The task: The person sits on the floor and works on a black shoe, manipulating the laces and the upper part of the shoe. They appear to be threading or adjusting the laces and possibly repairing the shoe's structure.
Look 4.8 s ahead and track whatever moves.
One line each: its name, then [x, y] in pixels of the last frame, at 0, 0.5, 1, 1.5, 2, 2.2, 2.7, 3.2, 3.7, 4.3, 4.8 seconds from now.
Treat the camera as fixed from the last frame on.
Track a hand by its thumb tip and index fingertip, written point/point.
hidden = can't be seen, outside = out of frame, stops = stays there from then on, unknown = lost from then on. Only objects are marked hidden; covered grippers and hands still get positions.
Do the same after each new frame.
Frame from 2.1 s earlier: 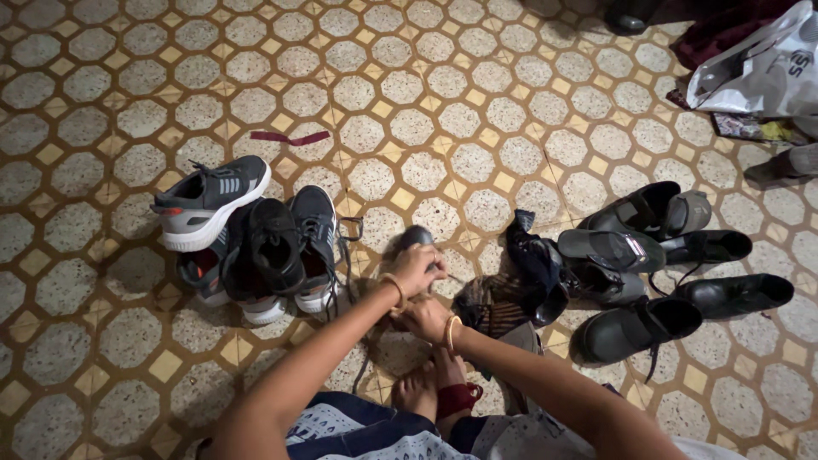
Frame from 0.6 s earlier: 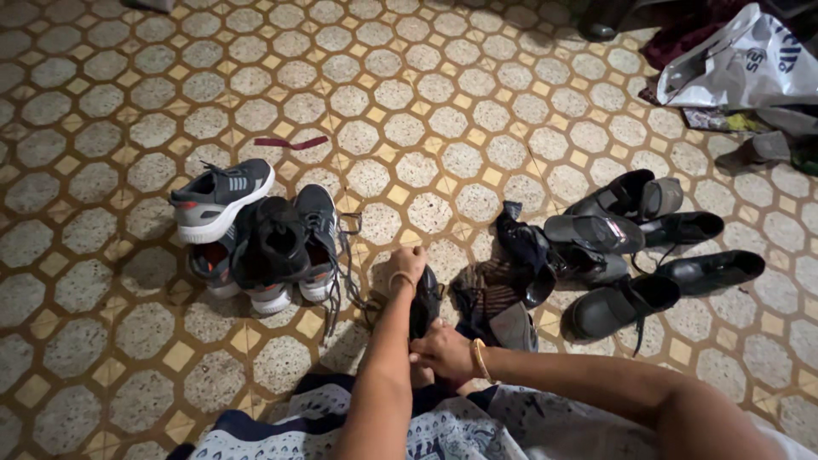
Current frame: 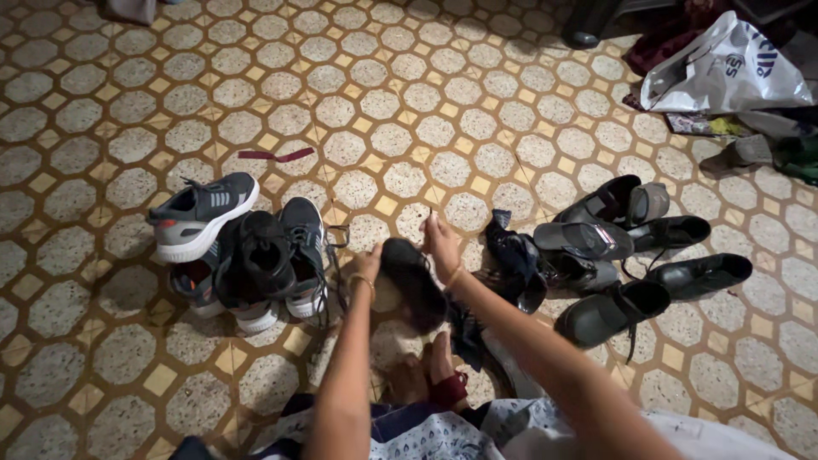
black lace-up shoe: [413, 282] [395, 265] [389, 277] [375, 268] [377, 229] [380, 234] [382, 245] [392, 257] [384, 244] [394, 258] [391, 246]
black shoelace: hidden hidden hidden hidden hidden [405, 263] [455, 237] [453, 237] [475, 218] [449, 264] [412, 255]
left hand: [381, 241]/[370, 254] [374, 220]/[368, 231] [366, 218]/[362, 226] [350, 210]/[352, 224] [338, 162]/[339, 184] [337, 177]/[341, 192] [347, 191]/[345, 203] [391, 210]/[388, 209] [459, 225]/[462, 220] [395, 241]/[383, 234] [385, 260]/[379, 241]
right hand: [428, 217]/[419, 232] [415, 218]/[414, 240] [388, 221]/[375, 232] [362, 277]/[368, 290] [380, 297]/[383, 308] [414, 256]/[411, 273] [528, 189]/[522, 201] [520, 174]/[517, 185] [523, 164]/[521, 175] [454, 213]/[449, 220] [411, 255]/[419, 252]

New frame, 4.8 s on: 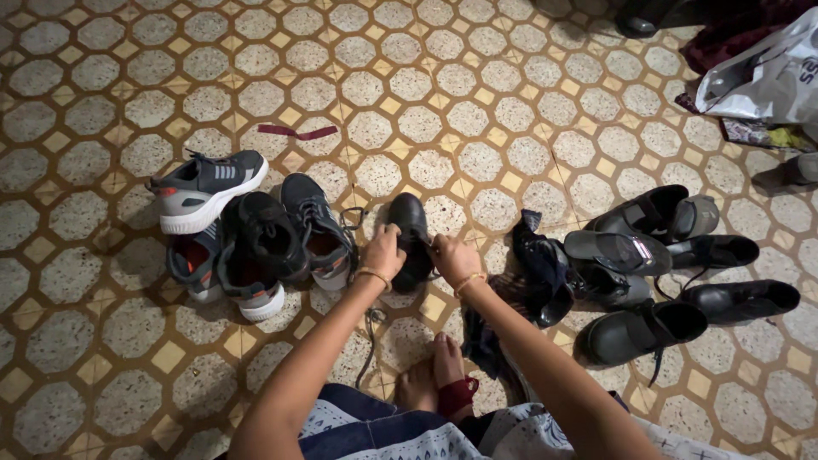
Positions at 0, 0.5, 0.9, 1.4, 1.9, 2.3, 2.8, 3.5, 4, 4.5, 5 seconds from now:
black lace-up shoe: [409, 239] [409, 245] [413, 240] [419, 243] [420, 241] [420, 244] [422, 242] [423, 252] stops
black shoelace: [429, 249] [426, 259] [429, 267] [432, 278] [436, 288] [446, 279] [429, 240] [438, 250] hidden hidden hidden
left hand: [401, 251]/[397, 231] [405, 253]/[399, 236] [409, 249]/[405, 233] [416, 250]/[410, 238] [413, 250]/[412, 248] [419, 246]/[417, 234] [418, 241]/[422, 234] [422, 232]/[423, 227] [414, 244]/[421, 241] stops
right hand: [428, 249]/[437, 247] [421, 266]/[439, 263] [408, 273]/[418, 272] [419, 267]/[427, 266] [431, 263]/[432, 260] [442, 234]/[444, 230] [430, 236]/[431, 236] [461, 219]/[461, 222] [413, 248]/[409, 249] [413, 237]/[410, 236] [419, 246]/[417, 249]

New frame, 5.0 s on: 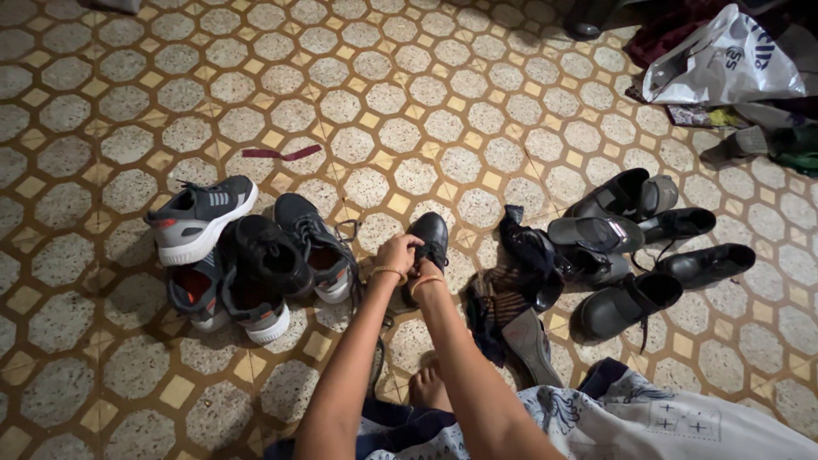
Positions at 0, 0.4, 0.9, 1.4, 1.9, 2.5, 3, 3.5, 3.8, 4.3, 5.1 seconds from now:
right hand: [417, 248]/[416, 251] [420, 246]/[419, 249] [419, 246]/[419, 252] [424, 244]/[420, 249] [422, 244]/[421, 250] [420, 246]/[420, 251] [421, 248]/[421, 251] [421, 246]/[422, 251] [424, 246]/[423, 250] [423, 253]/[420, 258] [433, 249]/[431, 251]

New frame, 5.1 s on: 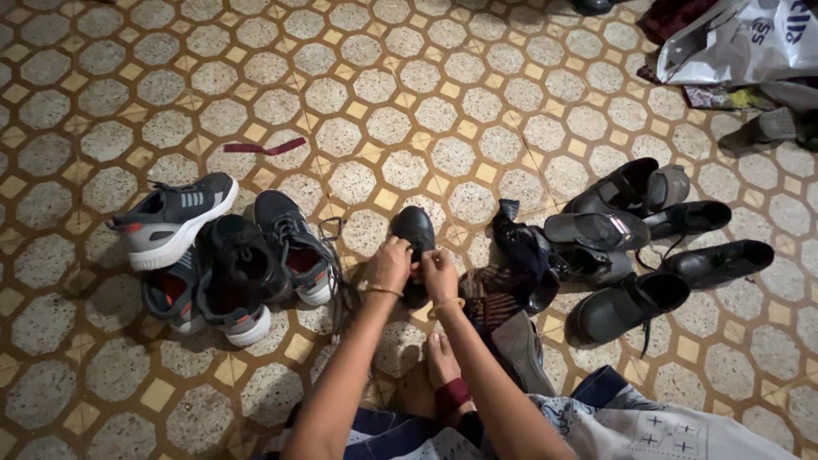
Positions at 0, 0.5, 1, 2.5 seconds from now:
black shoelace: [415, 262] [415, 251] [413, 247] [379, 236]
left hand: [412, 250]/[406, 247] [408, 246]/[404, 245] [409, 248]/[405, 245] [361, 192]/[359, 192]
right hand: [424, 255]/[422, 257] [421, 257]/[422, 256] [418, 250]/[421, 249] [450, 246]/[451, 240]

